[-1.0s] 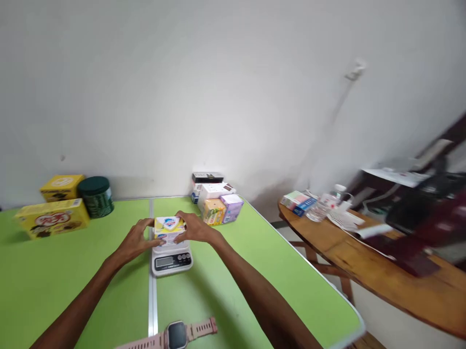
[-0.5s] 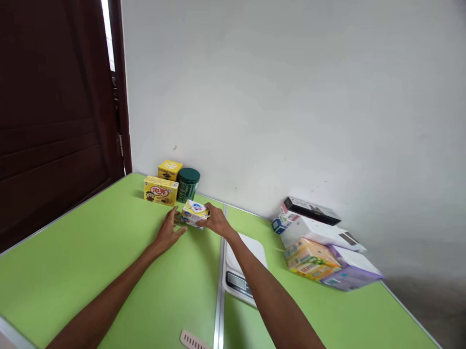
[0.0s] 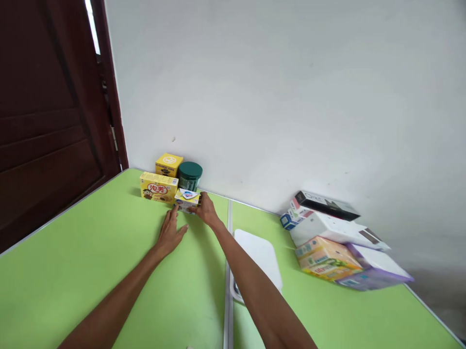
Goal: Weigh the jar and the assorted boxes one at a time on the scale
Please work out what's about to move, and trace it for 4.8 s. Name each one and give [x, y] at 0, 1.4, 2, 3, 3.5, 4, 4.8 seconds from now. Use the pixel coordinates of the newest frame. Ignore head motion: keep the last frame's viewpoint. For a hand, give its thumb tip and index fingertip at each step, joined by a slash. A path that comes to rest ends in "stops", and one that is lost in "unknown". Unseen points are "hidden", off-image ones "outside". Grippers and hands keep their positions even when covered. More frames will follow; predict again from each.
orange box: [326, 260] [326, 260] [331, 258] [269, 247] [260, 243] [260, 243] [240, 242]
left hand: [186, 224]/[179, 204] [344, 276]/[320, 234] [340, 274]/[325, 250] [271, 264]/[260, 235] [227, 239]/[222, 236] [233, 250]/[221, 233] [245, 261]/[236, 230]

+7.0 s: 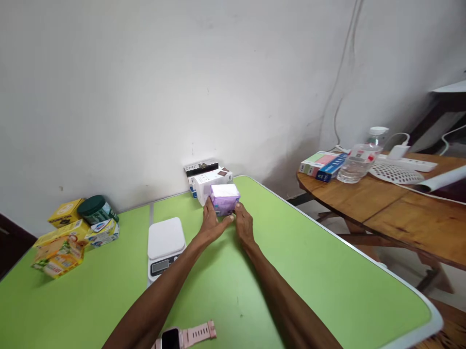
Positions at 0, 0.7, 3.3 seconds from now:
purple and white pack: [225, 199] [83, 249] [83, 249]
left hand: [232, 220]/[207, 195] [154, 258]/[145, 232] [88, 259]/[40, 266]
right hand: [237, 202]/[227, 204] [185, 230]/[182, 223] [95, 267]/[99, 244]

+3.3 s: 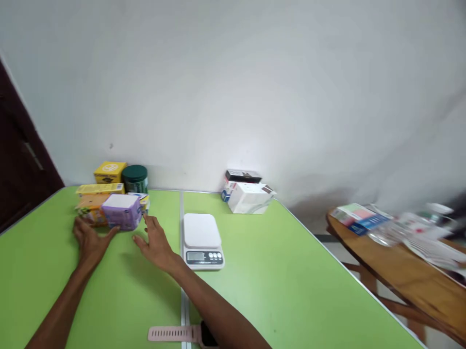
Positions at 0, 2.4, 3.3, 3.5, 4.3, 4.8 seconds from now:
large white box with brown squares: [250, 198] [250, 198] [250, 198] [250, 198] [250, 198] [201, 217]
left hand: [123, 222]/[78, 212] [166, 229]/[161, 217] [171, 231]/[168, 222] [174, 232]/[169, 222] [184, 238]/[171, 221] [194, 239]/[169, 217]
right hand: [136, 234]/[143, 213] [245, 232]/[235, 230] [234, 236]/[231, 236] [234, 237]/[232, 236] [243, 224]/[236, 221] [221, 228]/[216, 217]

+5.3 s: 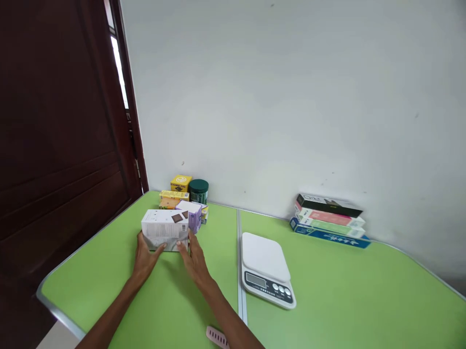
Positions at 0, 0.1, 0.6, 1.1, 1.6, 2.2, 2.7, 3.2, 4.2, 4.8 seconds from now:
long black and white box: [329, 205] [329, 205] [329, 205] [329, 205] [329, 205] [329, 205] [322, 206] [355, 236] [351, 245] [266, 257]
pink toothpaste box: [328, 217] [328, 217] [328, 217] [328, 217] [328, 217] [328, 217] [323, 218] [353, 252] [399, 284] [399, 284]
light green toothpaste box: [329, 227] [329, 227] [329, 227] [329, 227] [329, 227] [329, 227] [323, 228] [354, 265] [395, 304] [395, 304]
blue toothpaste box: [330, 236] [330, 236] [330, 236] [330, 236] [330, 236] [330, 236] [324, 236] [354, 275] [399, 320] [399, 320]
left hand: [164, 242]/[149, 232] [164, 237]/[150, 227] [179, 244]/[149, 219] [309, 229]/[281, 204] [328, 223]/[307, 210] [329, 228]/[312, 214] [317, 231]/[305, 216] [335, 263]/[324, 244] [326, 266]/[300, 221] [245, 277]/[235, 242]
right hand: [178, 241]/[182, 225] [176, 237]/[182, 222] [246, 253]/[244, 237] [363, 248]/[361, 242] [352, 233]/[368, 231] [379, 223]/[361, 220] [366, 223]/[354, 222] [427, 277]/[400, 266] [421, 275]/[411, 256] [301, 271]/[295, 257]

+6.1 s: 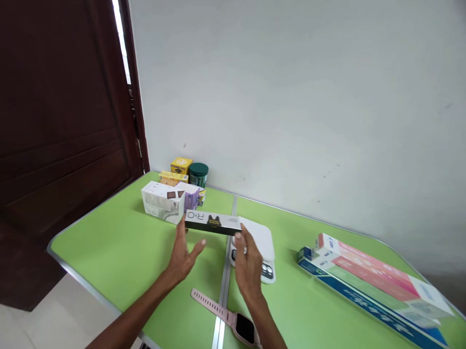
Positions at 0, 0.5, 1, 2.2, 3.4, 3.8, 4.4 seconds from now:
long black and white box: [213, 223] [146, 217] stops
pink toothpaste box: [380, 274] [380, 274] [380, 274] [358, 249] [259, 237] [259, 237] [238, 234]
left hand: [203, 239]/[185, 214] [141, 219]/[129, 209] [142, 221]/[117, 204] [348, 260]/[310, 224] [227, 232]/[221, 222] [229, 235]/[222, 222] [215, 244]/[202, 218]
right hand: [238, 234]/[239, 224] [153, 225]/[162, 217] [168, 243]/[175, 223] [454, 313]/[442, 285] [313, 267]/[291, 254] [311, 266]/[291, 252] unknown

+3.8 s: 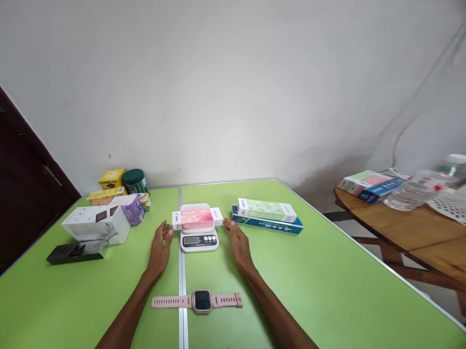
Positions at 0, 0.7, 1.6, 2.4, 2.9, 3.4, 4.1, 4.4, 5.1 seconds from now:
pink toothpaste box: [197, 218] [174, 226] [76, 249] [70, 250] stops
light green toothpaste box: [267, 209] [267, 209] [267, 209] [267, 209] [265, 205] [196, 213] [197, 217] [197, 217] [176, 222]
left hand: [172, 230]/[167, 221] [154, 247]/[139, 228] [54, 259]/[32, 256] [246, 214]/[225, 202] [254, 205]/[236, 198] [180, 219]/[174, 211] [164, 224]/[163, 219] [167, 226]/[164, 219] [151, 239]/[138, 223]

